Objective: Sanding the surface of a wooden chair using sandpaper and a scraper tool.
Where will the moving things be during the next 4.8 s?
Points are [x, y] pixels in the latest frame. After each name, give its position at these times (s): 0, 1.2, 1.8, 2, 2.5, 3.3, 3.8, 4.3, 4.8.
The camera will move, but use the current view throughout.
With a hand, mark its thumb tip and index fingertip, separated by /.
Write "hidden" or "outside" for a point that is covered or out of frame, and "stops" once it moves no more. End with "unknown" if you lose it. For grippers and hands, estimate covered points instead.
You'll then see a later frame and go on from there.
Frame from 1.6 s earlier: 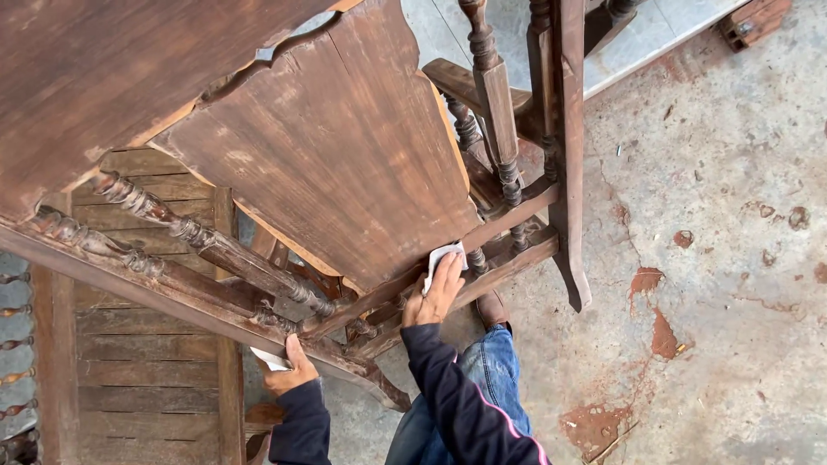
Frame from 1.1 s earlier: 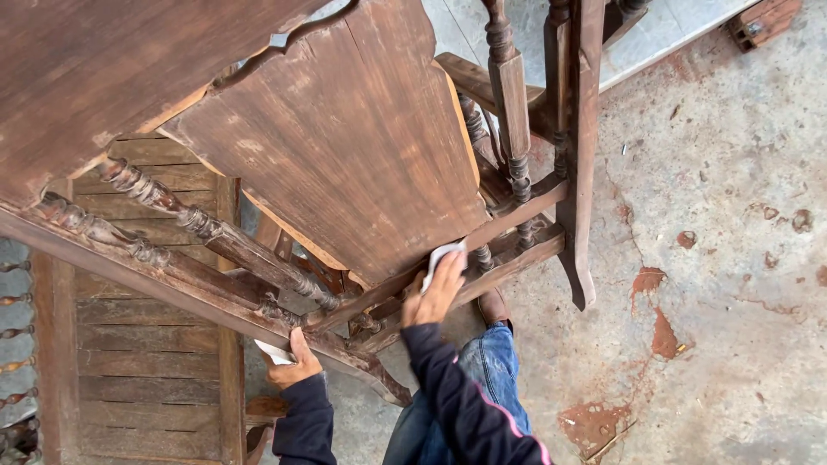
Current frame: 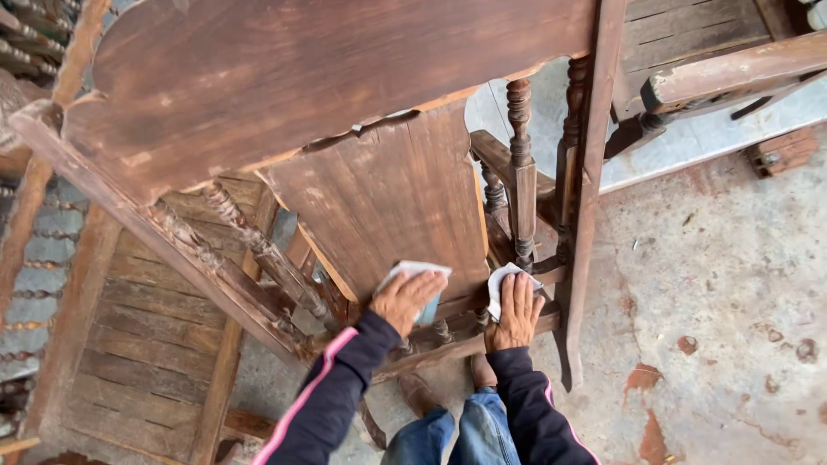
folded white and green sandpaper: [417, 284] [466, 246] [446, 214] [439, 164] [366, 232] [379, 240] [342, 214] [358, 222] [301, 201]
crumpled white sandpaper: [509, 287] [515, 298] [518, 302] [524, 303] [468, 207] [452, 230] [416, 199] [417, 198] [438, 202]
left hand: [421, 296]/[442, 272] [464, 256]/[478, 230] [434, 224]/[459, 194] [451, 206]/[470, 163] [391, 260]/[395, 228] [402, 268]/[404, 229] [374, 248]/[366, 202] [374, 243]/[366, 202] [322, 229]/[318, 190]
right hand: [496, 309]/[512, 281] [518, 316]/[513, 286] [522, 321]/[512, 289] [526, 326]/[520, 290] [485, 239]/[463, 195] [467, 256]/[440, 218] [428, 235]/[402, 190] [418, 234]/[399, 186] [439, 238]/[426, 191]

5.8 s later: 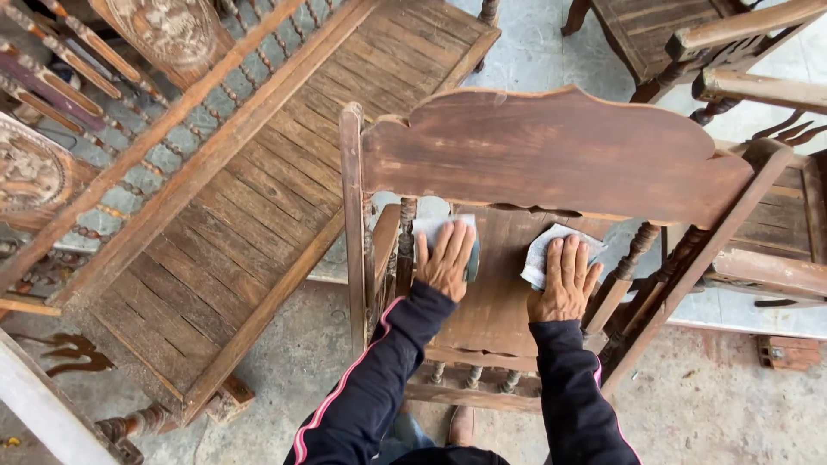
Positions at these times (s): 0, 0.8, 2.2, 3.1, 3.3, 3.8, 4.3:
folded white and green sandpaper: [446, 240] [461, 287] [455, 285] [432, 295] stops
crumpled white sandpaper: [560, 254] [592, 227] [520, 351] [523, 235] [506, 297] [524, 243] [548, 213]
left hand: [459, 259]/[466, 227] [464, 299]/[488, 283] [457, 304]/[480, 283] [439, 313]/[454, 289] stops
right hand: [551, 281]/[556, 240] [577, 259]/[591, 221] [526, 365]/[510, 335] [529, 262]/[511, 225] [511, 312]/[499, 282] [529, 266]/[516, 226] [548, 245]/[543, 203]

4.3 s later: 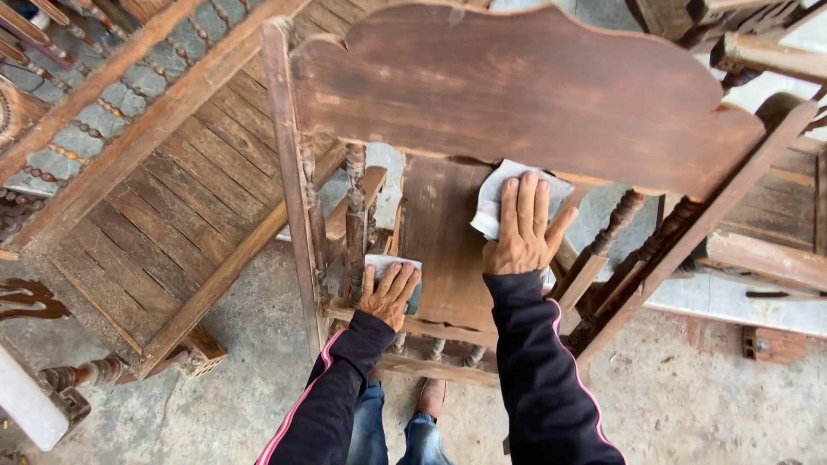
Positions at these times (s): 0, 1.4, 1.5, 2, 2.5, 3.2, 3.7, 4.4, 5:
crumpled white sandpaper: [518, 198] [513, 295] [492, 341] [483, 302] [492, 263] [455, 317] [509, 266] [493, 329] [495, 340]
right hand: [516, 234]/[514, 186] [515, 307]/[510, 278] [496, 348]/[490, 320] [483, 317]/[476, 288] [491, 287]/[479, 254] [457, 322]/[445, 300] [513, 284]/[500, 250] [496, 335]/[485, 308] [498, 353]/[486, 321]

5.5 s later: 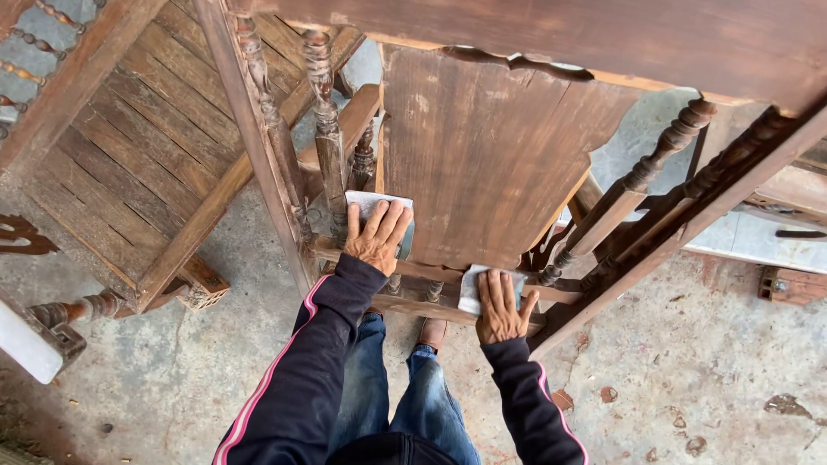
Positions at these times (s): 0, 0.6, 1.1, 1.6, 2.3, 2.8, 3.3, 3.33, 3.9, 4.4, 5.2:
folded white and green sandpaper: [380, 217] [381, 220] [381, 225] [385, 227] [383, 230] [390, 232] [431, 192] [432, 191] [443, 152] [452, 143] [457, 132]
crumpled white sandpaper: [491, 289] [498, 296] [508, 295] [523, 201] [530, 162] [576, 156] [521, 252] [524, 254] stops
left hand: [391, 237]/[407, 212] [394, 239]/[408, 214] [393, 241]/[409, 217] [396, 244]/[410, 220] [397, 250]/[410, 224] [402, 252]/[414, 221] [435, 214]/[457, 186] [432, 215]/[458, 186] [447, 183]/[473, 144] [454, 182]/[481, 133] [462, 176]/[485, 128]
right hand: [494, 302]/[485, 271] [500, 306]/[498, 273] [506, 306]/[509, 276] [518, 228]/[522, 185] [520, 201]/[534, 147] [554, 204]/[572, 144] [517, 279]/[522, 236] [518, 282]/[523, 238] [512, 285]/[521, 247] [506, 282]/[521, 250] [504, 282]/[523, 249]

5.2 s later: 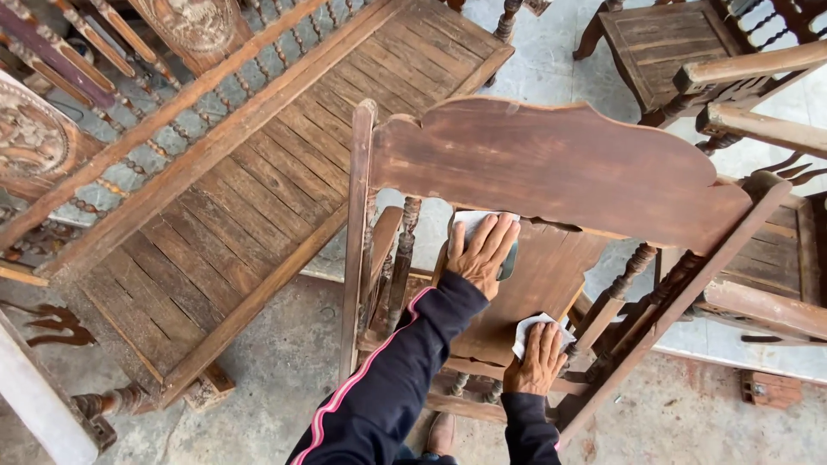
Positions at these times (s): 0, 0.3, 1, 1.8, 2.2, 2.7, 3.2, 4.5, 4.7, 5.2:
folded white and green sandpaper: [487, 235] [450, 321] [452, 299] [440, 291] [462, 264] [463, 223] [433, 317] [443, 352] stops
crumpled white sandpaper: [540, 336] [536, 335] [534, 338] [538, 331] [539, 331] [538, 327] [541, 323] [448, 326] [481, 245] [464, 261]
left hand: [490, 267]/[510, 233] [452, 333]/[474, 315] [456, 315]/[475, 286] [450, 305]/[463, 277] [464, 290]/[477, 263] [483, 251]/[483, 213] [438, 333]/[453, 311] [456, 372]/[464, 349] stops
right hand: [523, 356]/[538, 326] [524, 356]/[535, 324] [522, 353]/[531, 323] [524, 349]/[535, 320] [522, 350]/[537, 321] [522, 344]/[535, 314] [522, 339]/[537, 314] [453, 332]/[437, 318] [469, 265]/[465, 249] [453, 284]/[443, 265]

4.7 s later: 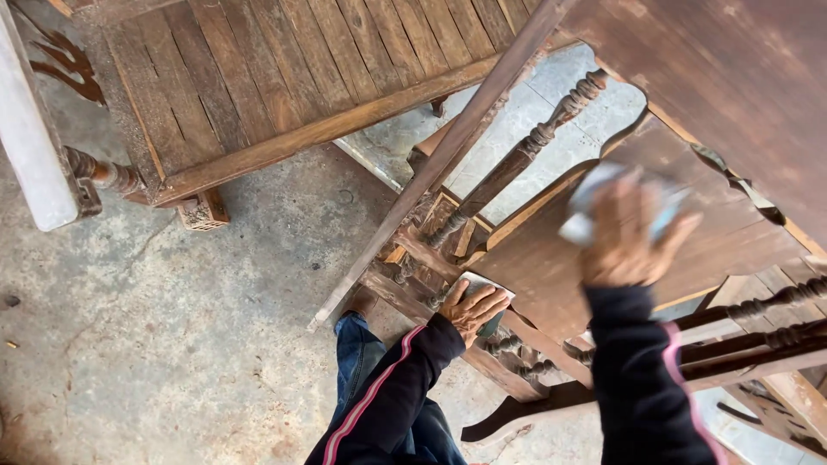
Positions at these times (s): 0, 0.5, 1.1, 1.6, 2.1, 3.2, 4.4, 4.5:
folded white and green sandpaper: [487, 296] [482, 298] [483, 294] [482, 297] [476, 297] [408, 234] [403, 256] [410, 260]
crumpled white sandpaper: [620, 204] [580, 214] [614, 189] [623, 187] [610, 189] [599, 218] [553, 228] [631, 170]
left hand: [484, 315]/[509, 299] [480, 318]/[506, 302] [479, 314]/[506, 299] [480, 319]/[505, 302] [476, 319]/[500, 302] [412, 244]/[404, 212] [410, 265]/[401, 234] [414, 269]/[404, 239]
right hand: [589, 220]/[599, 199] [551, 233]/[553, 207] [589, 209]/[577, 183] [588, 212]/[586, 183] [573, 209]/[586, 180] [565, 236]/[579, 211] [547, 238]/[546, 212] [600, 195]/[605, 159]

